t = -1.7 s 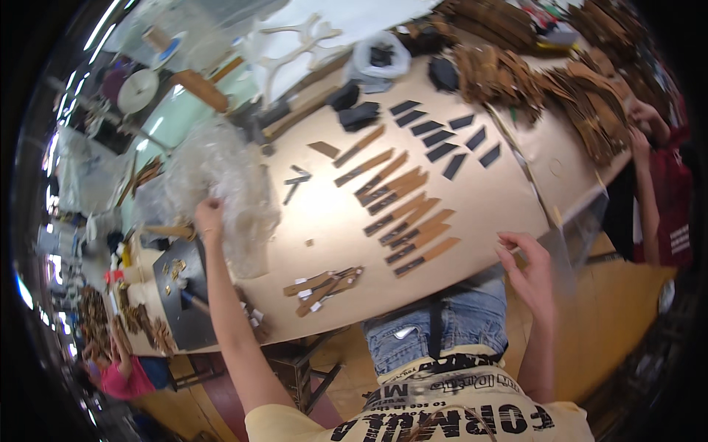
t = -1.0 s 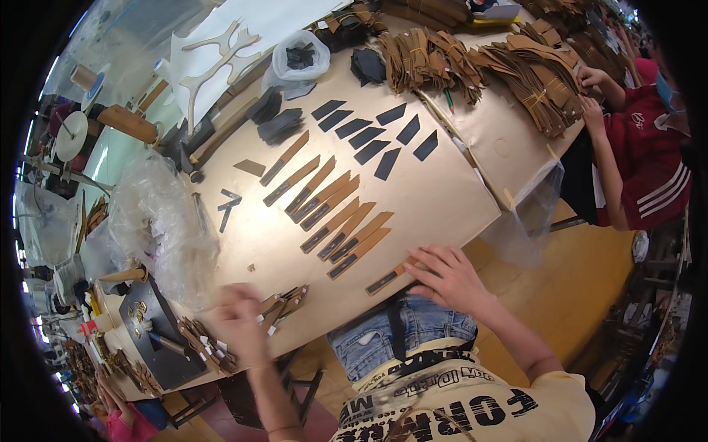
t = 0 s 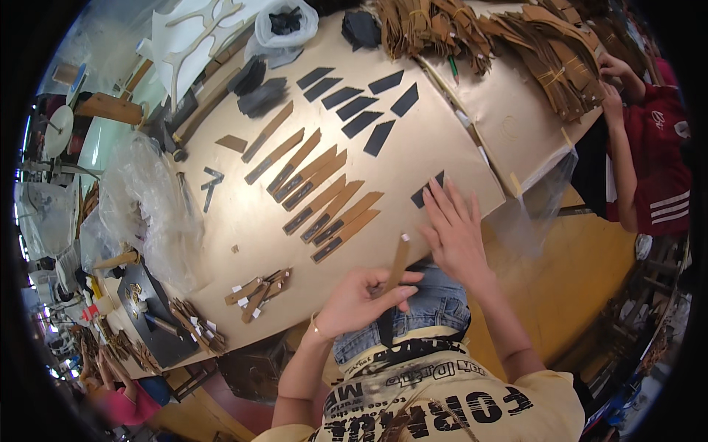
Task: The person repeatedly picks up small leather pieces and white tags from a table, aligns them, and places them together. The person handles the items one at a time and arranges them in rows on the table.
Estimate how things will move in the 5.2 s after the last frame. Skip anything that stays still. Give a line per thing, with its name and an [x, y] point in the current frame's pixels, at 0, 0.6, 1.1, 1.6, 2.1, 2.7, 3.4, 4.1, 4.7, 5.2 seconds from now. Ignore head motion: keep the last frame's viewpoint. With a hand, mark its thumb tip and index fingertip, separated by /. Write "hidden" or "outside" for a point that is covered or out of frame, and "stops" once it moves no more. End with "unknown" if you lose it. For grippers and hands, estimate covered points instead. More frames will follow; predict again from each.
brown leather strip: [397, 269] [416, 238] [418, 213] [420, 209] [421, 208] [422, 207] [424, 207] [428, 198] [434, 197] [427, 199]
left hand: [408, 291]/[417, 278] [403, 241]/[402, 238] [405, 223]/[406, 214] [404, 223]/[413, 212] [403, 229]/[413, 211] [402, 233]/[413, 214] [403, 228]/[411, 213] [390, 203]/[402, 202] [358, 223]/[378, 210] [418, 216]/[413, 214]
right hand: [422, 225]/[432, 188] [436, 222]/[446, 185] [440, 200]/[448, 173] [441, 201]/[455, 173] [442, 200]/[458, 175] [454, 194]/[468, 167] [459, 211]/[447, 197] [424, 212]/[428, 200] [420, 222]/[418, 203] [434, 204]/[436, 197]

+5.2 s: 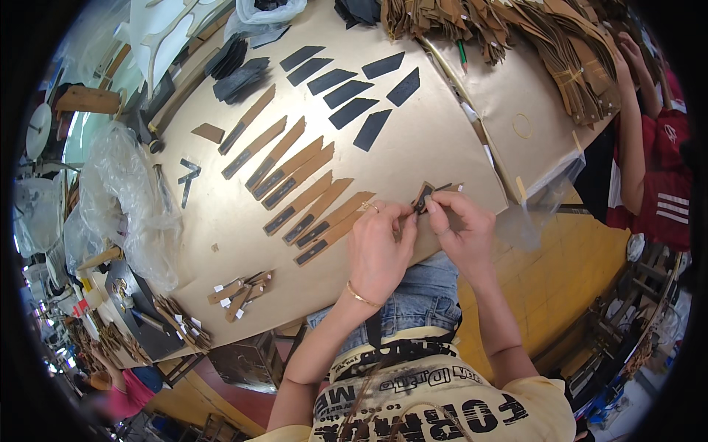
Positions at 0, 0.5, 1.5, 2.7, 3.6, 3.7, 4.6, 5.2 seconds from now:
brown leather strip: [423, 200] [426, 196] [423, 192] [423, 193] [426, 197] [427, 198] [426, 232] [234, 291]
black angled patch: [437, 191] [437, 191] [437, 191] [437, 191] [437, 191] [437, 191] [434, 233] hidden
small white tag: hidden hidden [401, 116] [406, 178] [409, 194] [408, 196] [287, 257] [226, 287]
left hand: [412, 217]/[407, 214] [405, 222]/[404, 208] [362, 195]/[364, 170] [391, 190]/[410, 171] [388, 233]/[402, 218] [382, 231]/[395, 217] [412, 234]/[413, 225] [132, 208]/[131, 214]
right hand: [430, 206]/[433, 198] [436, 198]/[433, 193] [433, 193]/[429, 190] [432, 191]/[428, 187] [411, 226]/[422, 204] [402, 234]/[414, 210] [438, 226]/[445, 214] [408, 226]/[405, 211]

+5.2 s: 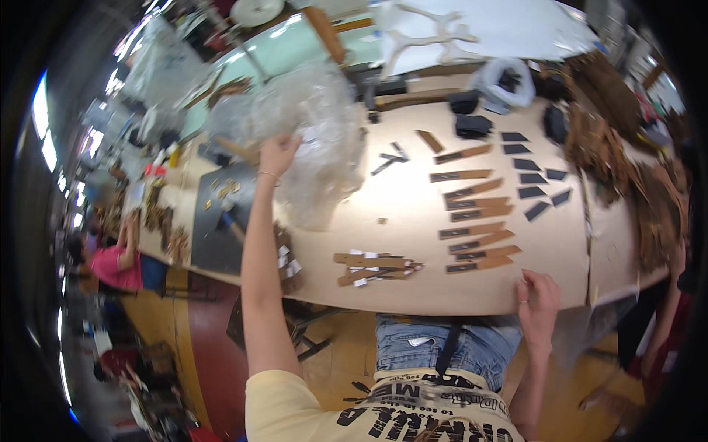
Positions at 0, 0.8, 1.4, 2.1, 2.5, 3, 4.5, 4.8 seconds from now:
brown leather strip: [479, 264] [486, 267] [495, 307] [520, 306] [528, 307] [534, 280] [535, 273] [536, 273]
black angled patch: [561, 198] [561, 198] [563, 197] [543, 267] stops
small white tag: [301, 136] [287, 194] [462, 304] [485, 292] [488, 315] [486, 297] stops
left hand: [299, 141]/[290, 145] [290, 197]/[295, 201] [474, 319]/[486, 297] [499, 315]/[497, 311] [504, 324]/[504, 316] [501, 298]/[504, 287] [497, 297]/[512, 285] [497, 298]/[511, 287]
right hand: [523, 286]/[527, 274] [483, 289]/[488, 269] [553, 231]/[566, 206] [535, 307]/[546, 279] [519, 315]/[536, 281] [531, 289]/[546, 262] [532, 282]/[548, 257] [534, 282]/[552, 257]

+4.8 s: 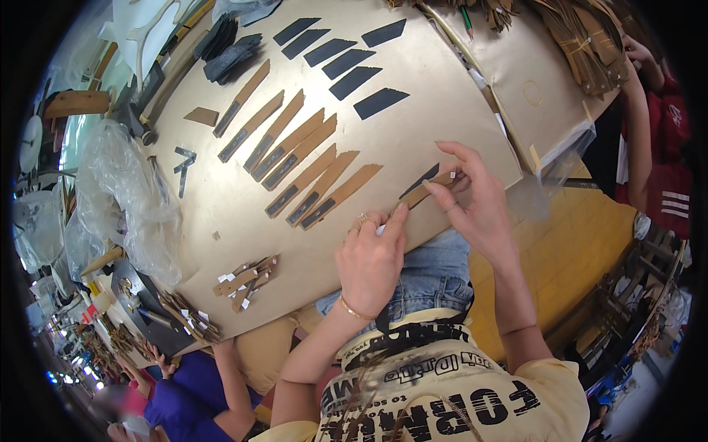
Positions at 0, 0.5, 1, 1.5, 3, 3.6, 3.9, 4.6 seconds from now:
small white tag: [381, 230] [385, 229] [385, 230] [384, 229] [381, 217] [395, 223] [379, 223] [407, 213]
left hand: [395, 228]/[403, 207] [399, 230]/[405, 206] [398, 229]/[405, 208] [398, 228]/[404, 207] [404, 208]/[395, 206] [404, 212]/[399, 211] [384, 234]/[374, 189] [400, 204]/[392, 190]
right hand: [431, 189]/[438, 146] [435, 179]/[447, 143] [436, 178]/[450, 140] [461, 188]/[442, 167] [421, 199]/[422, 186] [428, 186]/[433, 175] [426, 186]/[428, 175] [423, 185]/[426, 175]

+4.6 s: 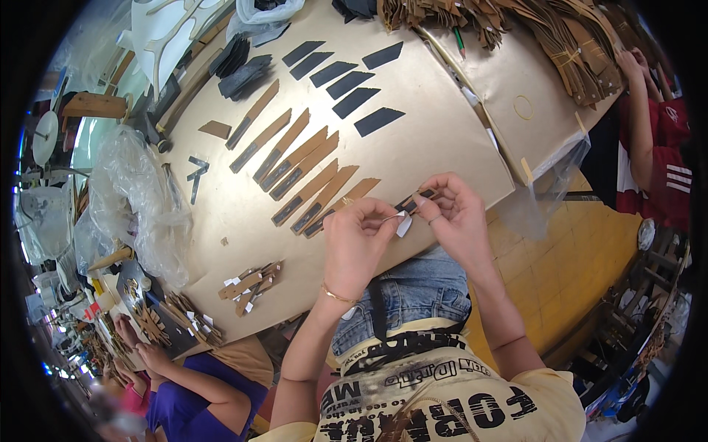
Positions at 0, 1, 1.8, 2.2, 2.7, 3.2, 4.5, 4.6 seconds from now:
brown leather strip: [415, 202] [411, 209] [413, 207] [405, 217] [413, 208] [409, 209] [429, 188] [426, 192]
small white tag: [404, 224] [392, 208] [391, 208] [393, 205] [392, 205] [393, 205] [416, 212] [419, 212]
left hand: [397, 216]/[390, 203] [400, 247]/[400, 215] [440, 242]/[425, 207] [439, 238]/[424, 209] [441, 241]/[425, 206] [445, 243]/[425, 205] [420, 190]/[413, 175] [406, 202]/[401, 183]
right hand: [419, 198]/[422, 189] [434, 230]/[426, 206] [442, 190]/[452, 179] [439, 217]/[446, 208] [444, 190]/[449, 185] [445, 199]/[439, 185] [464, 189]/[459, 169] [448, 198]/[439, 178]

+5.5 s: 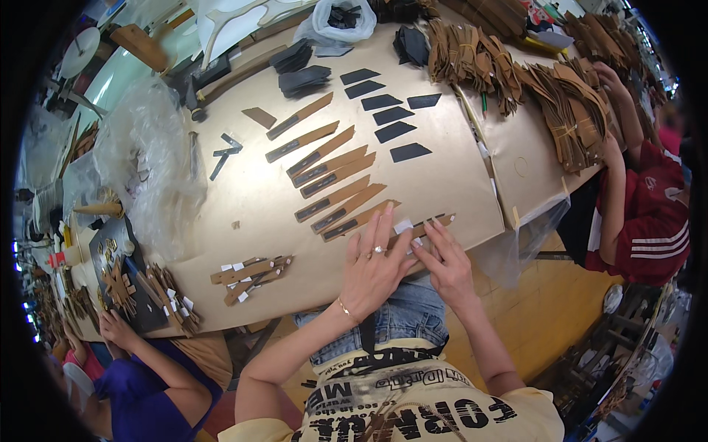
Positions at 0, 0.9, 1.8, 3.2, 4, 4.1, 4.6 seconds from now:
brown leather strip: [416, 231] [407, 232] [233, 272] stops
brown leather strip: [358, 220] [358, 220] [358, 220] [382, 258] [430, 270] [431, 266] [406, 222]
small white tag: [403, 228] [406, 227] [222, 270] stops
small white tag: hidden hidden hidden [363, 260] [392, 279] [391, 275] [372, 237]
left hand: [410, 257]/[407, 231] [398, 244]/[388, 211] [151, 205]/[145, 209] [389, 260]/[382, 257] [425, 282]/[422, 291] [423, 279]/[422, 279] [394, 226]/[388, 217]
right hand: [432, 253]/[415, 241] [426, 235]/[425, 215] [421, 225]/[421, 200] [405, 256]/[401, 246] [452, 256]/[447, 215] [440, 259]/[445, 210] [436, 211]/[454, 172]

